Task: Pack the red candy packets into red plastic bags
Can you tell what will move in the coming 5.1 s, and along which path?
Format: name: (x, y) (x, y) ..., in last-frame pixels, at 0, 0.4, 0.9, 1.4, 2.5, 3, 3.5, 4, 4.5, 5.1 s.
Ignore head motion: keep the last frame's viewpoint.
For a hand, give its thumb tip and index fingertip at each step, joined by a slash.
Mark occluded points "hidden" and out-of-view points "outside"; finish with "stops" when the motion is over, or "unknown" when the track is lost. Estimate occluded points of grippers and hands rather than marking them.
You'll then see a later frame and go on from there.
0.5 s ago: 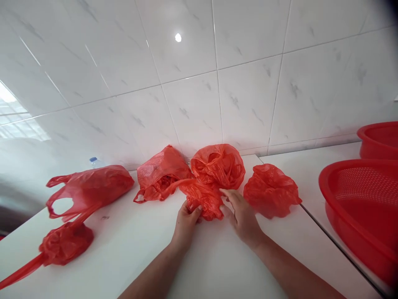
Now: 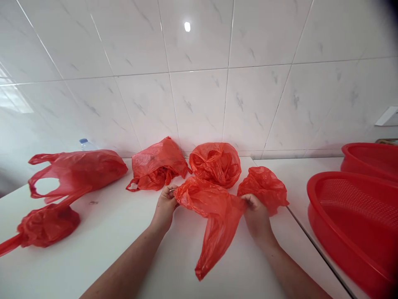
red plastic bag: (264, 188) (264, 188) (264, 188) (264, 188) (264, 188) (264, 188) (264, 188) (264, 188) (264, 188) (253, 170)
red plastic bag: (213, 212) (217, 216) (223, 221) (224, 215) (213, 219) (225, 244) (221, 239) (234, 249) (235, 250) (223, 229)
left hand: (184, 196)/(178, 192) (184, 197)/(182, 190) (202, 221)/(209, 208) (209, 219)/(212, 213) (171, 205)/(167, 202) (198, 224)/(205, 220) (205, 243)/(209, 230) (212, 240)/(220, 229) (204, 223)/(214, 218) (194, 227)/(196, 205)
right hand: (239, 206)/(238, 205) (239, 205)/(241, 205) (256, 202)/(249, 194) (232, 212)/(228, 208) (225, 231)/(224, 224) (249, 261)/(231, 249) (248, 221)/(242, 219) (245, 260)/(228, 228) (282, 201)/(273, 203) (257, 180)/(267, 165)

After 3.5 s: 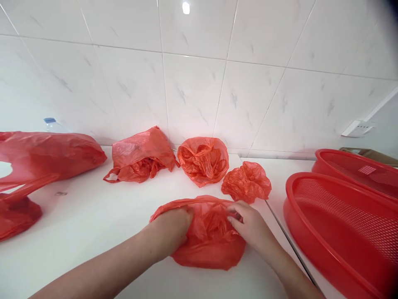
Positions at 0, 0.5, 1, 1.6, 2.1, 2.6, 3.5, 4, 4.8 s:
red plastic bag: (247, 183) (247, 183) (247, 183) (240, 167) (233, 155) stops
red plastic bag: (204, 233) (216, 241) (218, 243) (207, 223) (208, 221) (208, 219) (240, 219) stops
red perforated plastic basket: (345, 234) (345, 234) (345, 234) (345, 234) (328, 207) (316, 189) (292, 164) (297, 165) (367, 181)
red perforated plastic basket: (358, 170) (358, 170) (358, 170) (358, 170) (358, 170) (358, 170) outside outside outside
left hand: (187, 236)/(193, 223) (195, 233)/(204, 222) (189, 216)/(200, 212) (178, 220)/(181, 198) (180, 219)/(184, 199) (181, 215)/(184, 197) (196, 200)/(198, 186) (263, 156)/(254, 153) (207, 220)/(226, 196)
right hand: (231, 215)/(226, 212) (224, 251)/(211, 221) (264, 197)/(255, 198) (242, 176)/(253, 163) unknown

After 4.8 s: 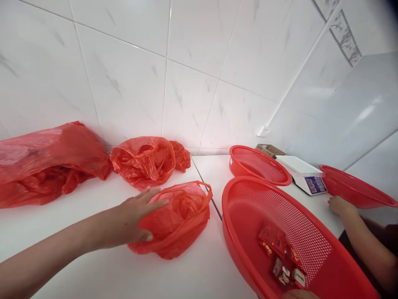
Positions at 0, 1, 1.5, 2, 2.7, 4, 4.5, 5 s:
red plastic bag: (174, 220) (135, 225) (130, 227) (124, 233) (112, 242) (126, 237) (122, 239) (126, 237)
red perforated plastic basket: (289, 243) (242, 227) stops
bunch of red candy packets: (272, 240) (272, 240) (249, 223) (238, 215) (163, 231) stops
small red candy packets: (282, 271) (282, 271) hidden hidden hidden hidden (122, 233) (122, 233)
left hand: (143, 230)/(167, 199) (109, 221)/(114, 205) (109, 224)/(116, 207) (109, 229)/(120, 213) (108, 231)/(118, 210) (110, 230)/(119, 209) stops
right hand: (314, 203)/(296, 195) (264, 229)/(258, 205) unknown

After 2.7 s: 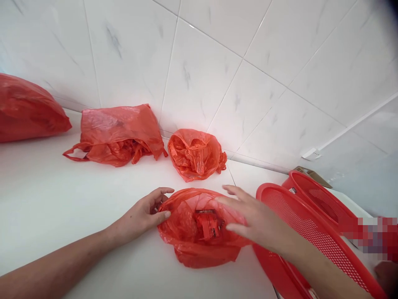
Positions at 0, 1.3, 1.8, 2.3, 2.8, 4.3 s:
red plastic bag: (202, 228) (212, 228) (211, 228) (212, 227) (213, 232) (242, 244)
left hand: (171, 209)/(175, 192) (172, 208)/(174, 191) (173, 209)/(175, 192) (174, 208)/(175, 190) (176, 210)/(176, 191) (179, 163)/(183, 131)

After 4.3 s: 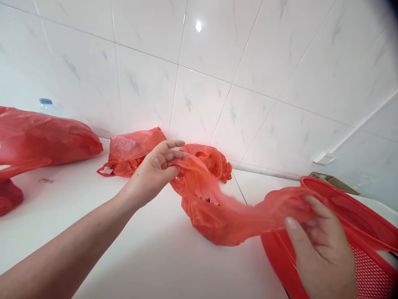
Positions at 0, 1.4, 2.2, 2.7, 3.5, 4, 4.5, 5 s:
red plastic bag: (218, 212) (194, 216) (198, 225) (196, 226) (202, 231) (210, 229) stops
left hand: (181, 168)/(184, 145) (188, 191)/(192, 195) (201, 210)/(199, 191) (194, 196)/(199, 204) (189, 215)/(196, 213) (204, 227)/(203, 234) (218, 264)/(217, 272) (204, 241)/(201, 234)
right hand: (291, 217)/(305, 197) (211, 190)/(197, 192) (195, 200)/(196, 203) (203, 200)/(197, 204) (206, 208)/(203, 201) (223, 196)/(223, 194) (220, 199)/(219, 198) (223, 196)/(222, 195)

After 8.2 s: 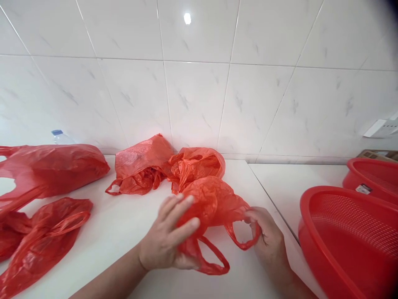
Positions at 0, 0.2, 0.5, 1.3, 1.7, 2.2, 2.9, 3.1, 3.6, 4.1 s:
red plastic bag: (213, 208) (218, 207) (219, 205) (224, 225) (220, 229) (219, 253) (212, 244) (217, 237) (205, 228) (204, 229)
left hand: (200, 261)/(201, 221) (196, 232)/(204, 217) (207, 281)/(211, 227) (204, 225)/(201, 232) (167, 193)/(165, 194) (193, 252)/(206, 232) (200, 273)/(215, 245) (206, 262)/(217, 256) (216, 291)/(225, 296) (200, 263)/(215, 247)
right hand: (253, 224)/(243, 216) (261, 223)/(250, 222) (265, 222)/(254, 222) (241, 244)/(234, 235) (242, 243)/(233, 219) (244, 273)/(222, 228) (236, 247)/(226, 224) (251, 220)/(243, 214) (244, 227)/(237, 213) (238, 229)/(241, 210)

